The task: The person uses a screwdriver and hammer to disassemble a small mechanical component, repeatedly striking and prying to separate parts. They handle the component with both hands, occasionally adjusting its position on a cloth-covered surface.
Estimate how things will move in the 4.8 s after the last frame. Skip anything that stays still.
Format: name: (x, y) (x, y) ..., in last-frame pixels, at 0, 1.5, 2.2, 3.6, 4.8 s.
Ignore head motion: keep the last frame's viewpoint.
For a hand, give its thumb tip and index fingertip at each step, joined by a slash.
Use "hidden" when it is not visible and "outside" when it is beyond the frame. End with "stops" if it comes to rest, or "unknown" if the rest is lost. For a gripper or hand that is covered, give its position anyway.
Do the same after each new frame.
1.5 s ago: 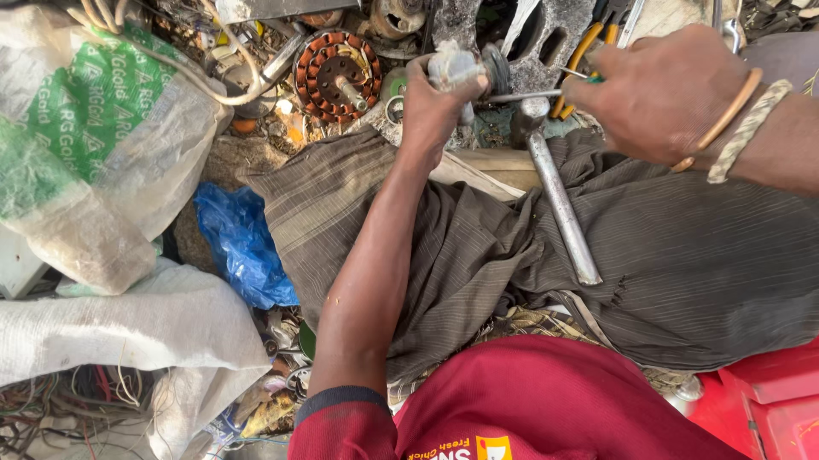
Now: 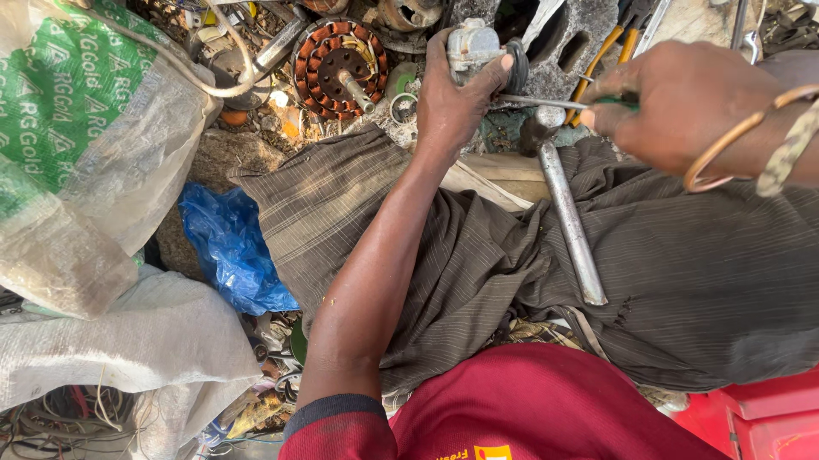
green-handled screwdriver: (591, 105) (602, 95) (588, 115) (580, 123) (586, 125)
left hand: (510, 64)/(450, 30) (512, 65)/(450, 27) (515, 57)/(442, 15) (516, 59)/(448, 23) (520, 57)/(444, 17)
right hand: (603, 119)/(606, 103) (643, 107)/(692, 85) (626, 137)/(665, 86) (617, 143)/(662, 109) (613, 158)/(634, 127)

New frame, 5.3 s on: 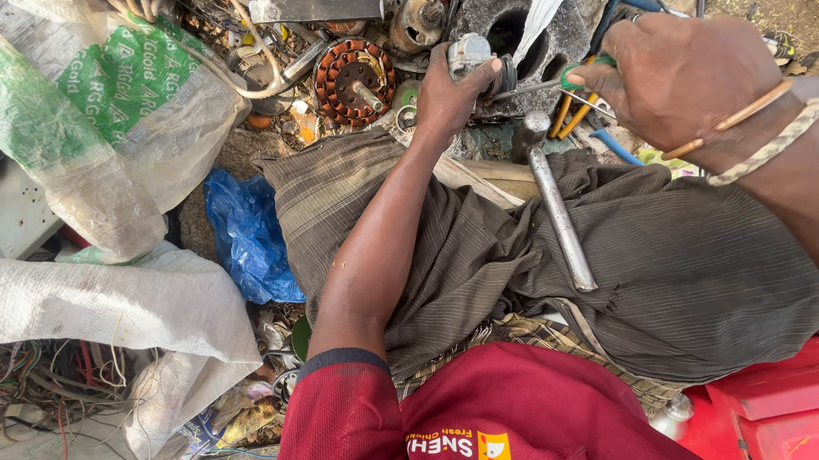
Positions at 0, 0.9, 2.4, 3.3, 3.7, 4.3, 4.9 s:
small grey metal carburetor: (470, 55) (471, 58) (501, 73) (499, 44) (506, 51) (521, 63) (530, 67)
green-handled screwdriver: (566, 80) (563, 73) (666, 12) stops
round black rubber flange: (507, 73) (508, 77) (535, 99) (585, 25) outside hidden hidden
left hand: (498, 65)/(452, 47) (498, 69)/(450, 52) (509, 70)/(498, 63) (524, 54)/(485, 33) (498, 50)/(485, 44) (486, 42)/(508, 26) (538, 123)/(532, 30)
right hand: (585, 88)/(625, 66) (571, 85)/(572, 63) (505, 134)/(527, 84) (594, 13)/outside (302, 183)/(245, 82) (548, 107)/(567, 56) (541, 96)/(568, 41)

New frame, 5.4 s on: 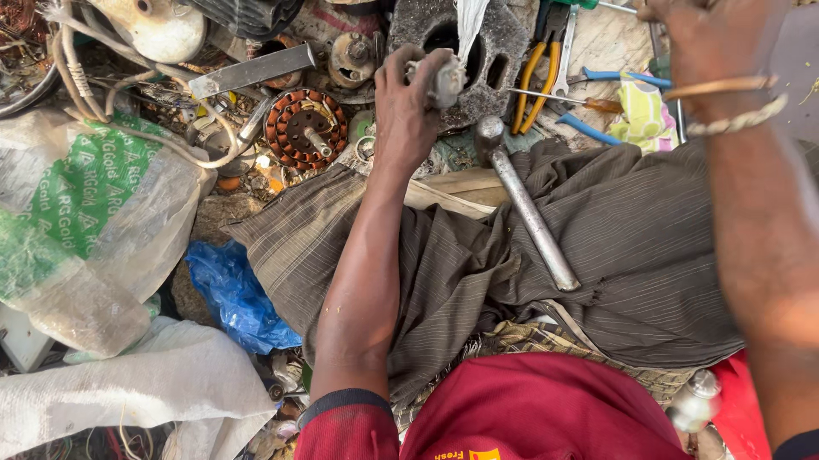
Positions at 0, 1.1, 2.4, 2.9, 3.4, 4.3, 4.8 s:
small grey metal carburetor: (442, 80) (467, 96) (514, 71) stops
green-handled screwdriver: (604, 5) hidden (652, 103) (629, 116) (600, 122) (604, 99) (591, 91)
left hand: (439, 108)/(450, 56) (473, 125)/(459, 73) (537, 92)/(520, 36) (545, 82)/(511, 42) (552, 62)/(510, 45) (544, 62)/(514, 48) (536, 59)/(519, 50)
right hand: (638, 19)/(649, 1) outside (637, 126)/(642, 102) (614, 146)/(623, 121) (595, 146)/(604, 124) (608, 129)/(608, 101) (599, 106)/(594, 92)

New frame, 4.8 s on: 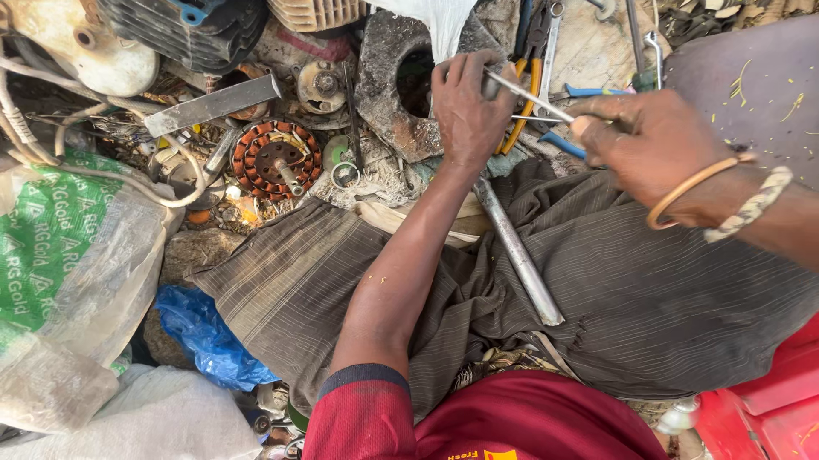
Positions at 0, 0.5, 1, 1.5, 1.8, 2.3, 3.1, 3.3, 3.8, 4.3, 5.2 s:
small grey metal carburetor: (491, 82) (492, 85) (490, 76) (480, 80) (477, 88) (474, 79) (478, 80) stops
green-handled screwdriver: (569, 120) (579, 118) (569, 102) (557, 102) (557, 112) (616, 90) (566, 130) (562, 129) (553, 131) (566, 135) (567, 127)
left hand: (513, 72)/(495, 63) (520, 75)/(494, 54) (510, 71)/(485, 39) (498, 69)/(473, 43) (506, 75)/(474, 56) (499, 105)/(459, 56) (508, 80)/(472, 55) (507, 77)/(475, 55) (510, 77)/(473, 55) (498, 83)/(477, 46) (495, 83)/(473, 46)
right hand: (581, 128)/(575, 110) (591, 137)/(588, 93) (588, 143)/(584, 113) (571, 122)/(572, 98) (583, 131)/(564, 96) (606, 116)/(615, 87) (577, 159)/(573, 132) (570, 160)/(567, 132) (562, 160)/(561, 132) (576, 143)/(568, 116) (582, 144)/(572, 112)

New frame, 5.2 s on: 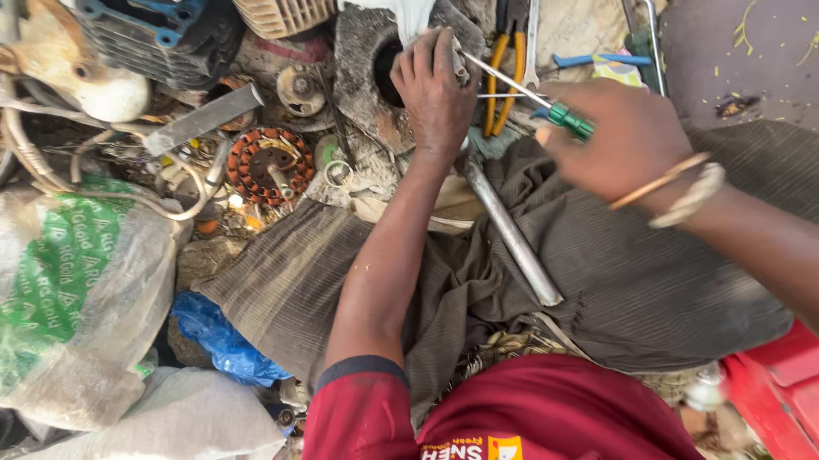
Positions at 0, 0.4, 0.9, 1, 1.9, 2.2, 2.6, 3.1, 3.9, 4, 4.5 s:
small grey metal carburetor: (458, 61) (463, 61) (451, 73) (447, 73) (446, 102) (450, 102) (434, 105) (447, 89) (439, 102) stops
green-handled screwdriver: (544, 106) (547, 107) (533, 103) (534, 110) (621, 2) (626, 13) (656, 0) (541, 125) (547, 128) stops
left hand: (474, 63)/(445, 28) (475, 62)/(447, 25) (472, 70)/(440, 37) (469, 73)/(433, 38) (473, 139)/(425, 72) (478, 136)/(429, 67) (452, 133)/(413, 81) (474, 127)/(439, 67) (474, 104)/(440, 79) (478, 108)/(439, 80) (478, 108)/(446, 79)
right hand: (560, 123)/(548, 88) (557, 117)/(547, 111) (565, 139)/(548, 97) (559, 145)/(553, 108) (630, 32)/(643, 17) (633, 43)/(645, 17) (665, 28)/(671, 20) (556, 154)/(559, 125) (553, 150)/(560, 127) stops

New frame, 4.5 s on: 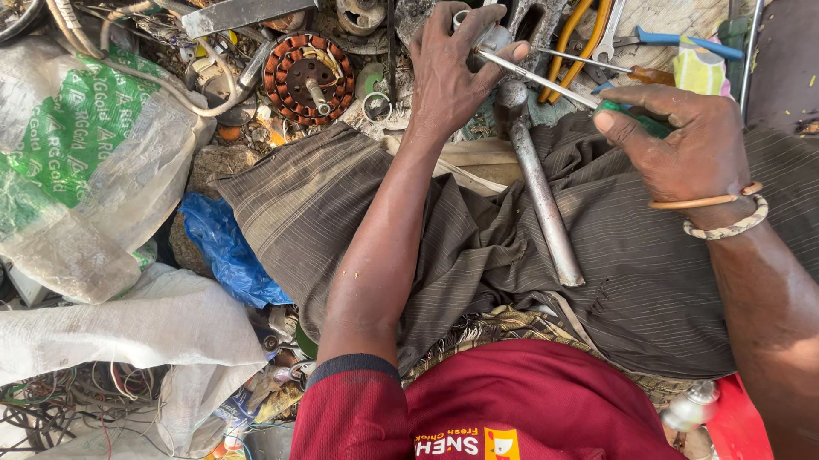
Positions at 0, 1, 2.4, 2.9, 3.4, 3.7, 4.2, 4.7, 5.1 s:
small grey metal carburetor: (486, 41) (493, 41) (507, 42) (454, 78) (498, 124) (505, 111) (457, 73) (457, 53) (467, 70)
green-handled screwdriver: (592, 105) (587, 117) outside stops
steel-handled hammer: (539, 187) (539, 187) (539, 187) (539, 187) (571, 194) (565, 177) (576, 170) (612, 142) (557, 142)
left hand: (527, 59)/(503, 17) (515, 52)/outside (533, 96)/outside (484, 109)/(424, 52) (533, 143)/(447, 103) (545, 138)/(472, 72) (475, 95)/(428, 67) (479, 78)/(437, 65) (486, 83)/(448, 66)
right hand: (601, 120)/(613, 96) (597, 115)/(585, 108) (610, 80)/(633, 43) (582, 152)/(593, 119) (552, 215)/(596, 187) (550, 200)/(580, 171) (558, 171)/(571, 152) (588, 169)/(592, 111) (529, 145)/(542, 104)

